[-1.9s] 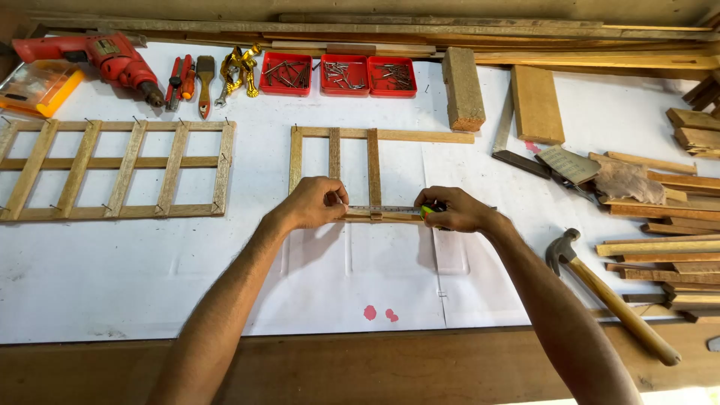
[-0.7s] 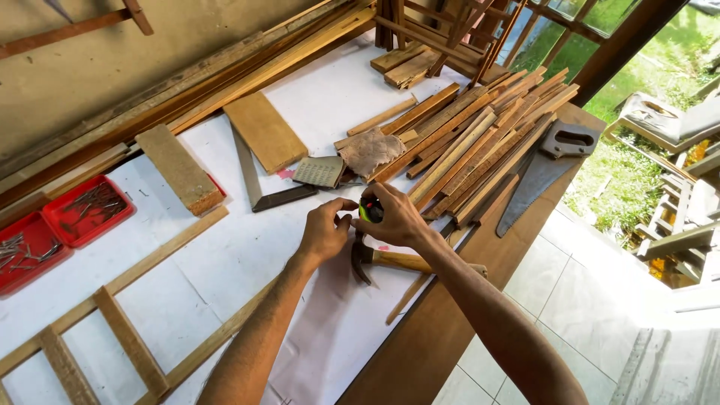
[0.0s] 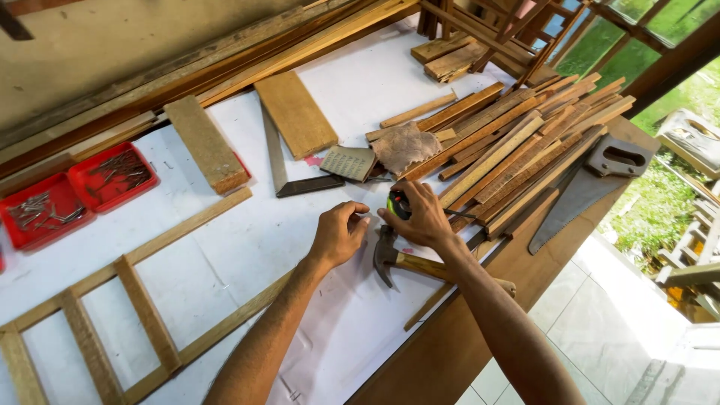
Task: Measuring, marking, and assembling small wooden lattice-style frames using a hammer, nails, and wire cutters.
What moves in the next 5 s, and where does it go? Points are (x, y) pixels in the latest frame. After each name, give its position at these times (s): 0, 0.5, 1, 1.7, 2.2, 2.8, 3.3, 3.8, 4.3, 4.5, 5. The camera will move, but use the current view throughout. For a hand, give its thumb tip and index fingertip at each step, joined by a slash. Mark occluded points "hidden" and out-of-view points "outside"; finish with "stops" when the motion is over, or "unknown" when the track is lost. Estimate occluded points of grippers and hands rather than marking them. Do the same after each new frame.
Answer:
green and black tape measure: (398, 205) (388, 222) stops
small metal nail: hidden hidden hidden hidden hidden hidden hidden hidden (114, 214) (89, 204) (38, 214)
left hand: (368, 221)/(367, 212) (261, 268)/(255, 257) (63, 398)/(51, 385) outside/(43, 373) outside/(52, 368) (41, 389)/(23, 371) (59, 272)/(43, 259) (79, 245)/(69, 233) (80, 236)/(75, 225) (61, 230)/(43, 213) (19, 240)/outside
right hand: (380, 214)/(394, 192) (296, 230)/(301, 210) (103, 356)/(102, 333) outside/(53, 362) outside/(43, 373) (72, 387)/(67, 354) (141, 224)/(147, 214) (125, 207)/(130, 205) (118, 213)/(127, 214) (90, 199)/(97, 206) (47, 201)/(50, 213)

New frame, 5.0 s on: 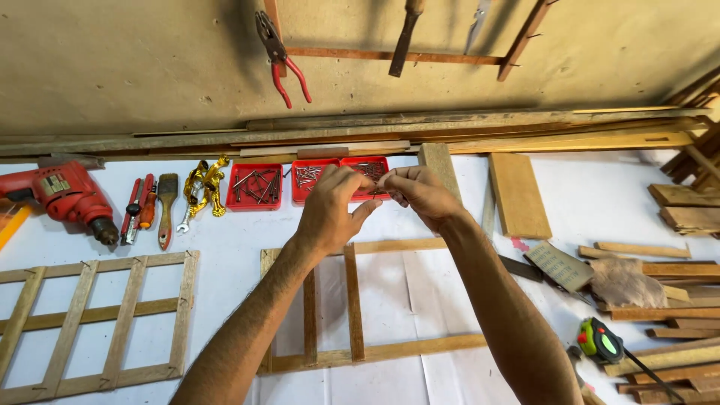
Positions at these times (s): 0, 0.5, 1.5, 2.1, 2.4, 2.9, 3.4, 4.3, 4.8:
claw hammer with wooden handle: (587, 388) (587, 388) (579, 380) (524, 348) (443, 314) (396, 279) (388, 277) (331, 258) (335, 258)
small metal nail: (376, 187) (546, 336) (642, 352) (443, 325) (314, 284) (290, 248) (294, 247) (289, 250) (286, 252)
left hand: (380, 205)/(370, 190) (513, 293)/(501, 290) (609, 333)/(608, 328) (429, 293)/(430, 284) (319, 266)/(316, 260) (296, 248)/(293, 244) (299, 247)/(296, 245) (298, 250)/(292, 252) (299, 252)/(292, 253)
right hand: (387, 181)/(382, 189) (520, 284)/(512, 277) (574, 380)/(588, 378) (503, 353)/(503, 347) (411, 314)/(411, 311) (358, 266)/(361, 267) (350, 263)/(354, 263) (307, 256)/(317, 249) (309, 250)/(321, 248)

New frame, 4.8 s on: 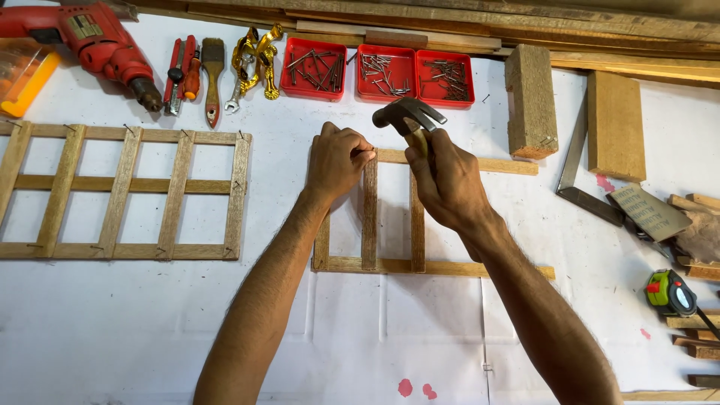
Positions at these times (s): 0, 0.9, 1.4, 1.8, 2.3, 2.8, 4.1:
green and black tape measure: (671, 294) (671, 294) (671, 294) (671, 294) (671, 294) (663, 282) (396, 301)
claw hammer with wooden handle: (430, 166) (423, 177) (524, 198) (650, 285) (657, 359) (647, 376) (647, 376)
small metal nail: (372, 151) (374, 153) (369, 150) (365, 147) (359, 144) stops
left hand: (377, 155)/(369, 155) (376, 157)/(370, 153) (399, 155)/(400, 131) (592, 245)/(619, 217) (610, 344)/(637, 313) (649, 304)/(653, 284) (365, 297)/(359, 281)
right hand: (412, 150)/(422, 151) (408, 163)/(415, 163) (509, 189)/(518, 183) (639, 283)/(655, 270) (644, 348)/(659, 337) (638, 293)/(694, 269) (372, 322)/(375, 277)

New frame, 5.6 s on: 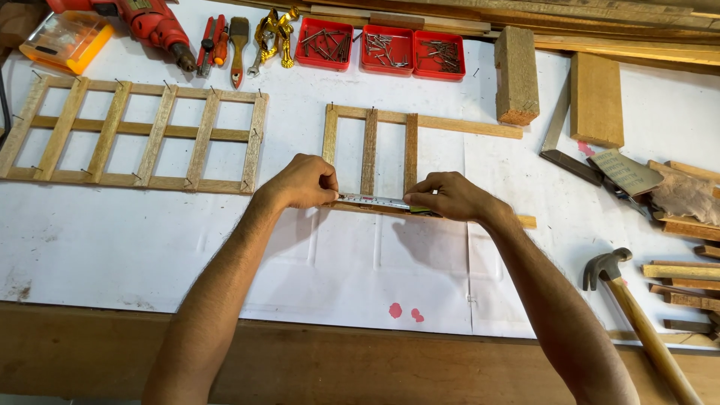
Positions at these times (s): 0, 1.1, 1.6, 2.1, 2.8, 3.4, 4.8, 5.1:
green and black tape measure: (421, 205) (457, 214) (450, 212) (476, 213) (643, 238) (640, 251) stops
claw hammer with wooden handle: (636, 318) (636, 318) (636, 318) (636, 318) (636, 318) (639, 317) (520, 209) (520, 209)
left hand: (333, 200)/(329, 196) (382, 209)/(380, 204) (376, 207)/(376, 203) (415, 202)/(414, 199) (630, 231)/(649, 220) (619, 241)/(619, 231) (386, 170)/(386, 155) (395, 183)/(396, 145)
right hand: (407, 199)/(410, 201) (447, 206)/(447, 208) (440, 202)/(442, 205) (469, 206)/(466, 201) (639, 241)/(664, 232) (627, 270)/(648, 272) (468, 165)/(476, 161) (408, 152)/(418, 145)

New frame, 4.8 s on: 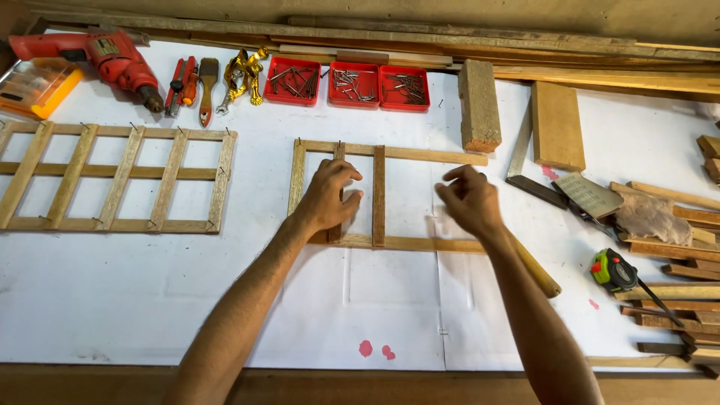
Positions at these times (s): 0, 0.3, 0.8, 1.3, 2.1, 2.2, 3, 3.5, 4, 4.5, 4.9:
small metal nail: hidden hidden hidden hidden hidden hidden hidden (432, 66) (476, 77) (425, 144) (389, 142)
left hand: (359, 195)/(359, 180) (369, 208)/(368, 170) (368, 208)/(367, 172) (381, 157)/(380, 147) (390, 100)/(391, 95) (390, 95)/(390, 92) (391, 87)/(390, 82) (424, 68)/(424, 55) (469, 79)/(471, 63) (420, 152)/(433, 146) (391, 146)/(393, 141)
right hand: (439, 188)/(447, 184) (380, 177)/(390, 169) (378, 180)/(386, 172) (425, 161)/(432, 154) (433, 97)/(432, 102) (428, 97)/(427, 100) (425, 92)/(424, 94) (440, 65)/(435, 69) (489, 78)/(485, 81) (469, 149)/(466, 143) (481, 222)/(491, 203)

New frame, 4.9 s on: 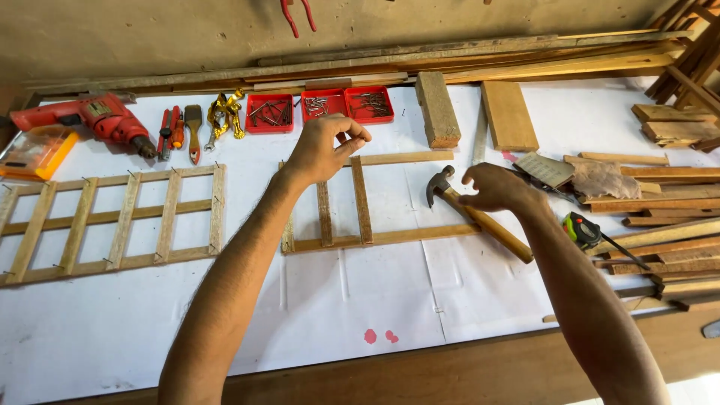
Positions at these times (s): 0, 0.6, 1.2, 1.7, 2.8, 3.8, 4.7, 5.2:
claw hammer with wooden handle: (476, 214) (467, 195) (419, 154) (414, 159) (397, 161) (399, 169) (402, 155) (399, 165)
small metal nail: (362, 139) (356, 151) stops
left hand: (364, 143)/(366, 138) (355, 150)/(354, 148) (355, 151)/(353, 149) (356, 152)/(354, 151) (357, 157)/(353, 153) (353, 157)/(352, 157) (354, 158)/(349, 158) (353, 156)/(345, 141)
right hand: (456, 201)/(463, 185) (460, 200)/(465, 190) (409, 133)/(402, 144) (403, 141)/(402, 156) (384, 150)/(380, 129) (389, 157)/(385, 143) (390, 145)/(387, 130) (385, 154)/(380, 140)

